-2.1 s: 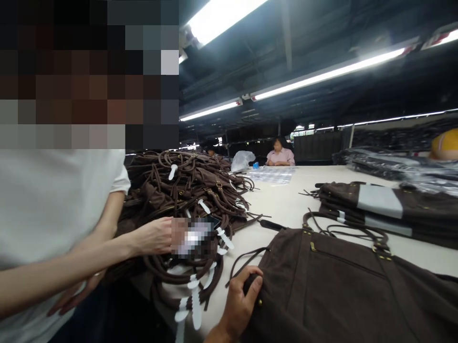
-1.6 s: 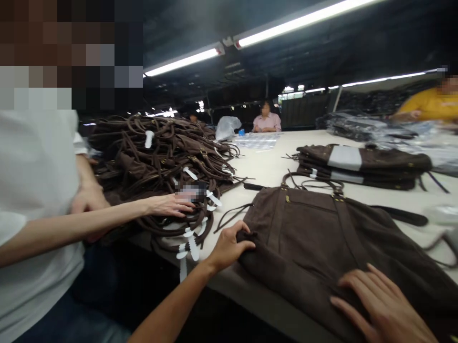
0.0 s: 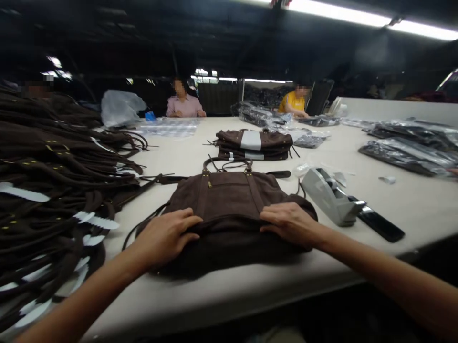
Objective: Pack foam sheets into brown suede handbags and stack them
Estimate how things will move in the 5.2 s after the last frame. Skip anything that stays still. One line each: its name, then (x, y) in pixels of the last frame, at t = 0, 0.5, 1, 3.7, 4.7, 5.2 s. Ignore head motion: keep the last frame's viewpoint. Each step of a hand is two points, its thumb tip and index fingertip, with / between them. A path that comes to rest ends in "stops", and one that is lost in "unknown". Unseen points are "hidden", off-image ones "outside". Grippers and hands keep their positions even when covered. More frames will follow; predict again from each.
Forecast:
brown suede handbag: (229, 217) (226, 209) (229, 216) (217, 211) (211, 224) (218, 215)
right hand: (261, 228)/(268, 226) (282, 220)/(276, 217) (304, 238)/(284, 224) (273, 244)/(264, 222) (281, 193)/(285, 197) (281, 199)/(281, 187)

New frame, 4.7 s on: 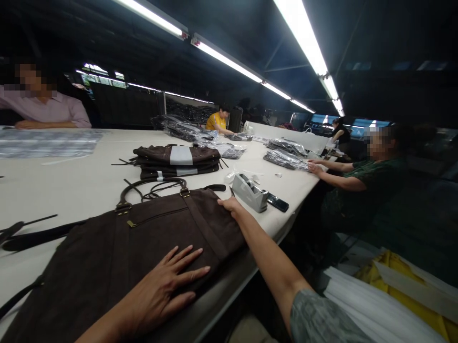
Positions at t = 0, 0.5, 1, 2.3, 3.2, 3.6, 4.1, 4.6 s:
brown suede handbag: (143, 262) (152, 247) (174, 233) (169, 231) (179, 219) (169, 214) (163, 256) (166, 254)
left hand: (189, 298)/(206, 270) (185, 298)/(205, 270) (180, 269)/(198, 252) (207, 231)/(215, 215) (201, 231)/(211, 216) (206, 233)/(216, 218) (212, 232)/(213, 218) (65, 283)/(37, 264)
right hand: (217, 201)/(221, 204) (218, 207)/(216, 197) (206, 210)/(214, 201) (212, 201)/(207, 194) (212, 195)/(206, 191) (202, 213)/(200, 200) (216, 240)/(212, 227) (224, 240)/(217, 227)

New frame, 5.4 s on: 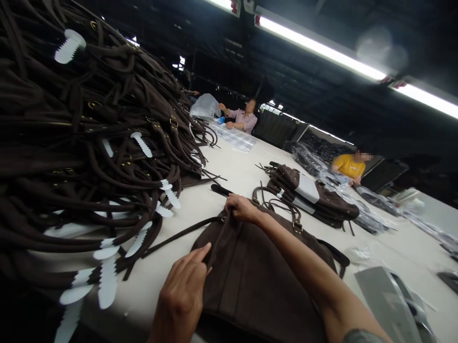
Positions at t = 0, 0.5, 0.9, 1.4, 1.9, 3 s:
brown suede handbag: (261, 276) (262, 277) (262, 279) (261, 277) (256, 277) (254, 267)
left hand: (204, 268)/(211, 267) (191, 253)/(190, 272) (188, 259)/(188, 278) (188, 270)/(188, 275) (187, 271)/(185, 283) (213, 253)/(237, 242)
right hand: (235, 212)/(228, 216) (235, 211)/(229, 214) (217, 200)/(221, 202) (223, 213)/(223, 205) (228, 196)/(226, 196) (205, 209)/(206, 196)

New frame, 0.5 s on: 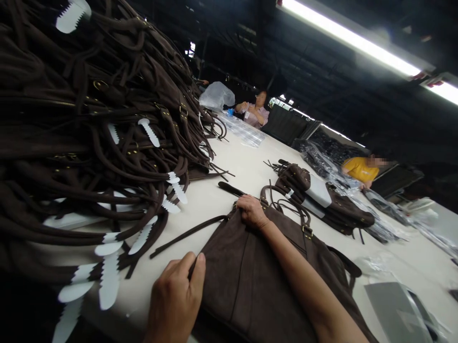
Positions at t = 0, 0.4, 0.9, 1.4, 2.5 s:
brown suede handbag: (268, 281) (268, 283) (268, 280) (262, 280) (259, 268)
left hand: (200, 255)/(197, 276) (196, 262)/(195, 281) (195, 272)/(195, 278) (193, 273)/(191, 287) (222, 256)/(247, 245)
right hand: (243, 210)/(236, 212) (225, 197)/(229, 198) (230, 210)/(231, 202) (237, 193)/(234, 193) (212, 205)/(213, 192)

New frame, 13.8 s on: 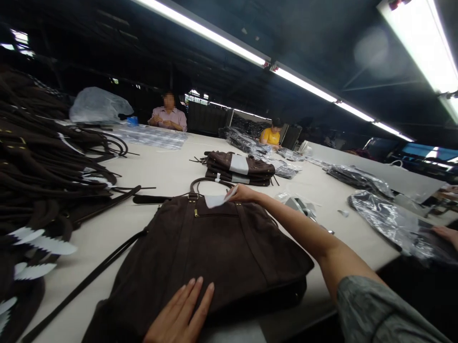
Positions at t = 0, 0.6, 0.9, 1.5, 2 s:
white foam sheet: (218, 199) (214, 219) (215, 219) (222, 216) (221, 216)
right hand: (228, 202)/(225, 200) (228, 232)/(225, 232) (227, 237)/(219, 232) (233, 239)/(228, 236) outside/(292, 329)

